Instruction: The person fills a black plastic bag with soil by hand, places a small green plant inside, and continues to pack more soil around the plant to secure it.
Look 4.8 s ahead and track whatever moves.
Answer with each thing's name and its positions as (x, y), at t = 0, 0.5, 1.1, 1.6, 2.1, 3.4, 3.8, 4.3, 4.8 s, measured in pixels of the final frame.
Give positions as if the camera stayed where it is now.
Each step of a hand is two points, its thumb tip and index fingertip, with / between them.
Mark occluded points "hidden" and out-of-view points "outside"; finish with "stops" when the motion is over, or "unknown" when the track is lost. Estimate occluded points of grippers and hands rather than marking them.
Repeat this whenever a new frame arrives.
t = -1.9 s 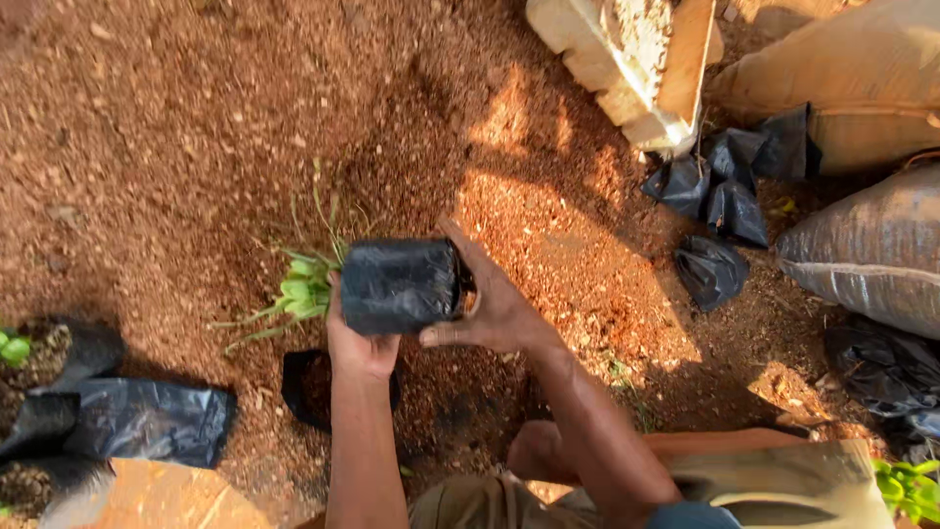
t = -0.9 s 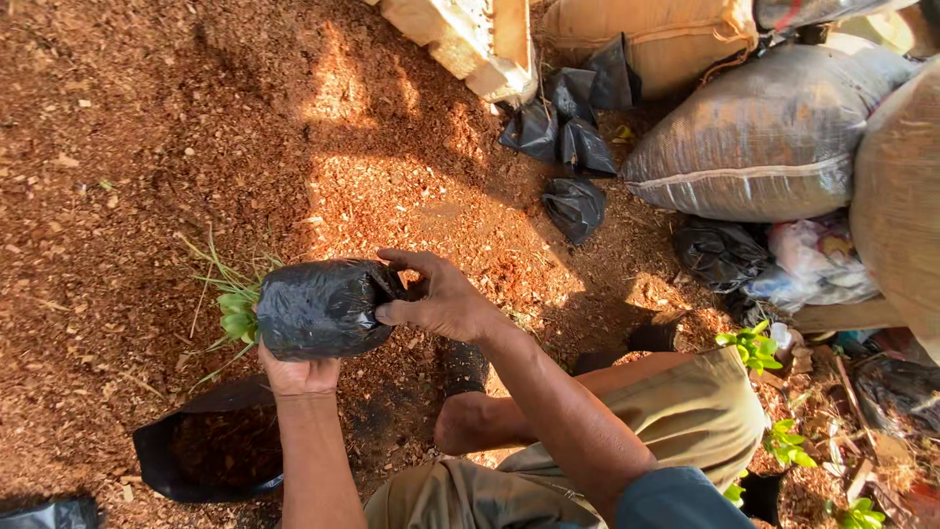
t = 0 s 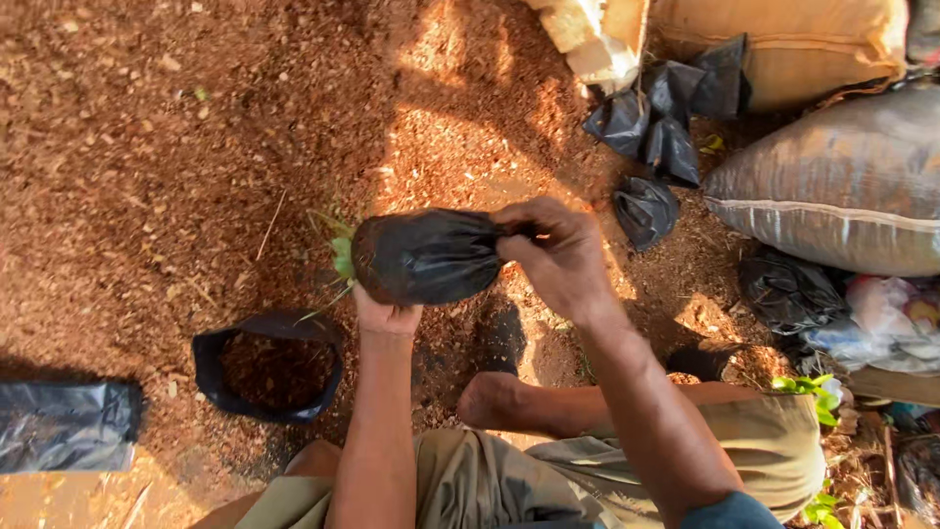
small green leafy plant with root ball: (352, 259) (385, 261) (405, 265) (408, 268) (455, 279) (428, 321) (412, 300) (419, 314) (378, 310)
small black plastic nursery bag: (436, 256) (717, 177) (696, 187) stops
tuft of grassy weeds: (332, 228) (332, 230) (364, 223) (375, 232) (427, 247) (446, 284) (438, 271) (447, 279) (469, 264)
left hand: (368, 245)/(386, 228) (362, 246)/(385, 231) (418, 261)/(411, 261) (428, 271)/(416, 257) (452, 298)/(429, 252) (394, 295)/(386, 282) (407, 323)/(379, 284) (431, 321)/(418, 300) (403, 325)/(385, 309)
right hand: (503, 245)/(494, 225) (686, 193)/(702, 148) (470, 266)/(445, 273) (448, 294)/(453, 282) (463, 303)/(436, 291) (434, 343)/(428, 308) (425, 339)/(432, 302) (519, 326)/(461, 280) (455, 288)/(452, 301)

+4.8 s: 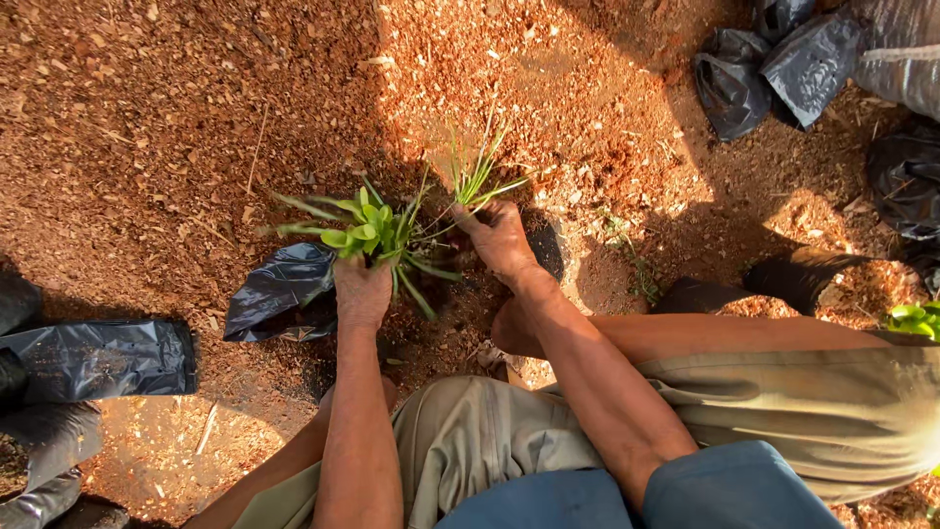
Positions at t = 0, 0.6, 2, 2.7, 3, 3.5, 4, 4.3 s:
small green leafy plant with root ball: (367, 232) (358, 235) (402, 215) (411, 201) (407, 210) (400, 204) (414, 210) (403, 213)
tuft of grassy weeds: (472, 184) (464, 191) (443, 213) (465, 203) (453, 215) (456, 224) (465, 207) (478, 190)
left hand: (395, 251)/(377, 231) (433, 237)/(388, 222) (414, 239)/(394, 202) (421, 222)/(406, 211) (426, 226)/(415, 206) (423, 223)/(404, 201) (451, 251)/(425, 202) (438, 252)/(411, 206)
right hand: (454, 212)/(451, 226) (447, 216)/(447, 223) (446, 248)/(443, 227) (442, 230)/(439, 226) (436, 232)/(436, 218) (441, 245)/(447, 244) (440, 226)/(445, 218) (457, 216)/(454, 198)

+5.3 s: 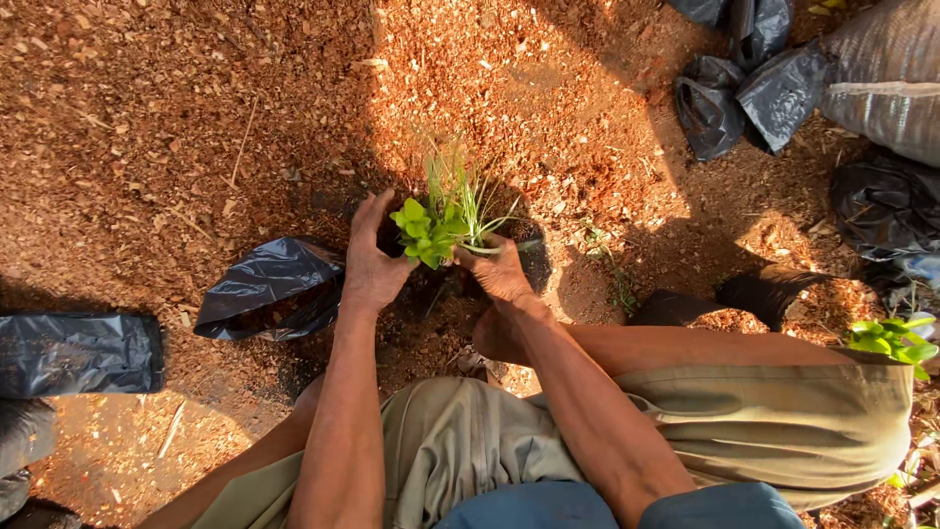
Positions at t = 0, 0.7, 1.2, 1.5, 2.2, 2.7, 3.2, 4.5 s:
small green leafy plant with root ball: (426, 234) (406, 229) (417, 229) (405, 222) (411, 221) (394, 212) stops
tuft of grassy weeds: (472, 217) (440, 197) (443, 190) (470, 181) (481, 189) (514, 199) (540, 158) outside
left hand: (436, 252)/(393, 193) (413, 235)/(396, 205) (438, 240)/(410, 206) (421, 226)/(390, 196) (436, 231)/(406, 208) (423, 227)/(398, 213) (426, 228)/(404, 211) (426, 249)/(393, 231)
right hand: (453, 253)/(472, 238) (444, 244)/(445, 223) (440, 232)/(438, 220) (450, 224)/(462, 215) (455, 233)/(463, 224) (488, 228)/(487, 226) (506, 203)/(502, 195) outside

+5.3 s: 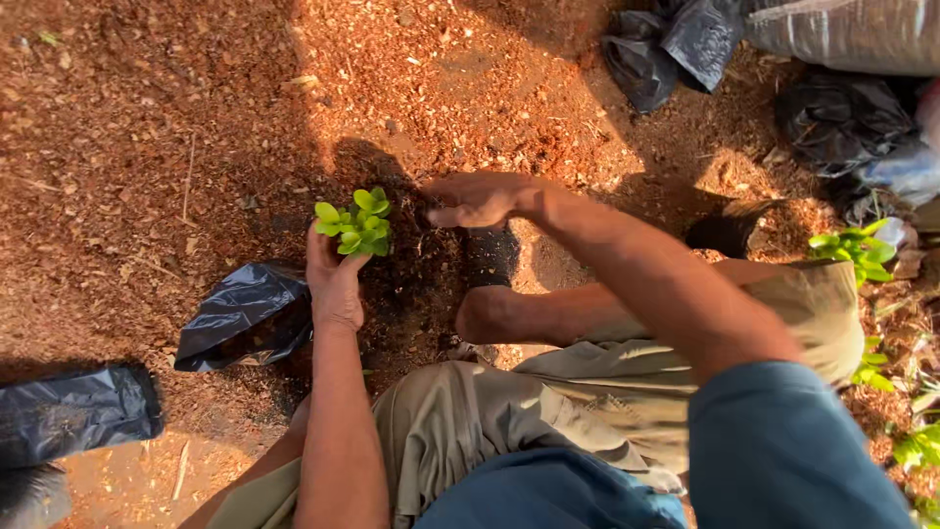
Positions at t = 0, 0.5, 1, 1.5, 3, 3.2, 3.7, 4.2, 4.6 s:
small green leafy plant with root ball: (357, 228) (355, 254) (425, 222) (375, 216) (235, 296) (233, 302) (244, 328) (166, 350) (193, 333)
large black plastic planting bag: (247, 317) (247, 317) (247, 317) (248, 317) (209, 299) (211, 296) (204, 318) (178, 331) (169, 333)
left hand: (363, 241)/(327, 209) (325, 241)/(321, 231) (345, 210)/(338, 208) (203, 321)/(186, 282) (214, 347)/(187, 315) (220, 364)/(177, 313) (215, 370)/(154, 310) (201, 376)/(155, 308) (211, 367)/(162, 311)
right hand: (443, 219)/(420, 192) (375, 242)/(363, 225) (422, 203)/(406, 205) (393, 187)/(368, 201) (279, 259)/(260, 279) (272, 267)/(256, 283) (277, 302)/(283, 278) (267, 344)/(184, 314) (262, 335)/(206, 306)

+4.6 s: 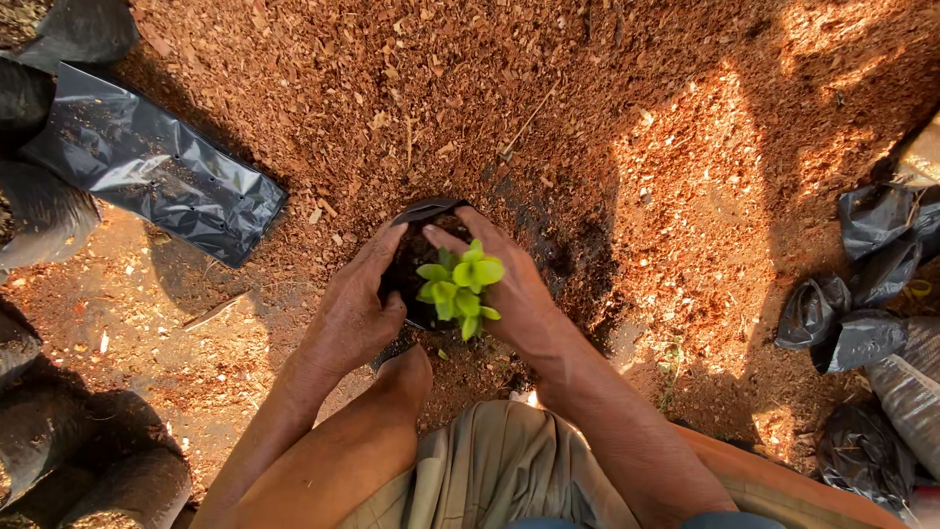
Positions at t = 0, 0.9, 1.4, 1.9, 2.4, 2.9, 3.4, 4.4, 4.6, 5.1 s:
small green leafy plant with root ball: (458, 284) (479, 314) stops
large black plastic planting bag: (429, 262) (450, 249) (471, 230) (429, 289) stops
left hand: (390, 293)/(404, 215) (413, 315)/(372, 252) (410, 276)/(379, 224) (424, 249)/(402, 203) (434, 221)/(434, 206) (410, 197)/(402, 186) (414, 231)/(416, 205) (415, 232)/(419, 202) (394, 195)/(408, 193) (393, 203)/(394, 196)
right hand: (443, 290)/(429, 233) (532, 204)/(526, 180) (593, 83)/(576, 106) (578, 88)/(526, 81) (518, 193)/(466, 182) (441, 306)/(461, 198) (500, 249)/(500, 188) (499, 91)/(464, 99) (485, 181)/(439, 150) (445, 235)/(468, 259)

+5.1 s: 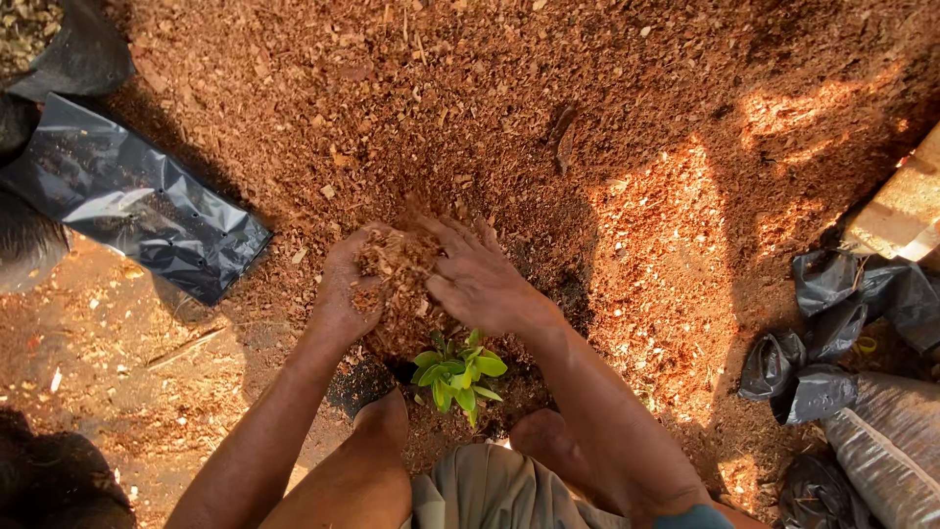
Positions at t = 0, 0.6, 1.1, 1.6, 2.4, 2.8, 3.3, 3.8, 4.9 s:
small green leafy plant with root ball: (458, 375) (458, 375) (458, 375) (458, 375) (452, 367) (411, 380) (420, 358) stops
large black plastic planting bag: (417, 335) (432, 314) (432, 314) (434, 305) (429, 306) (435, 299) (426, 304) (426, 290) (425, 300)
left hand: (378, 238)/(379, 230) (422, 250)/(429, 217) (405, 262)/(399, 219) (403, 279)/(410, 262) (386, 355)/(374, 357) (357, 296)/(358, 298) (371, 371)/(375, 375) (378, 358)/(374, 375) (386, 256)/(410, 233)
right hand: (428, 274)/(448, 297) (490, 312)/(482, 274) (480, 279)/(474, 273) (483, 314)/(479, 267) (479, 266)/(475, 265) (496, 327)/(493, 339) (498, 188)/(489, 120) (498, 220)/(475, 189) (478, 289)/(452, 268)

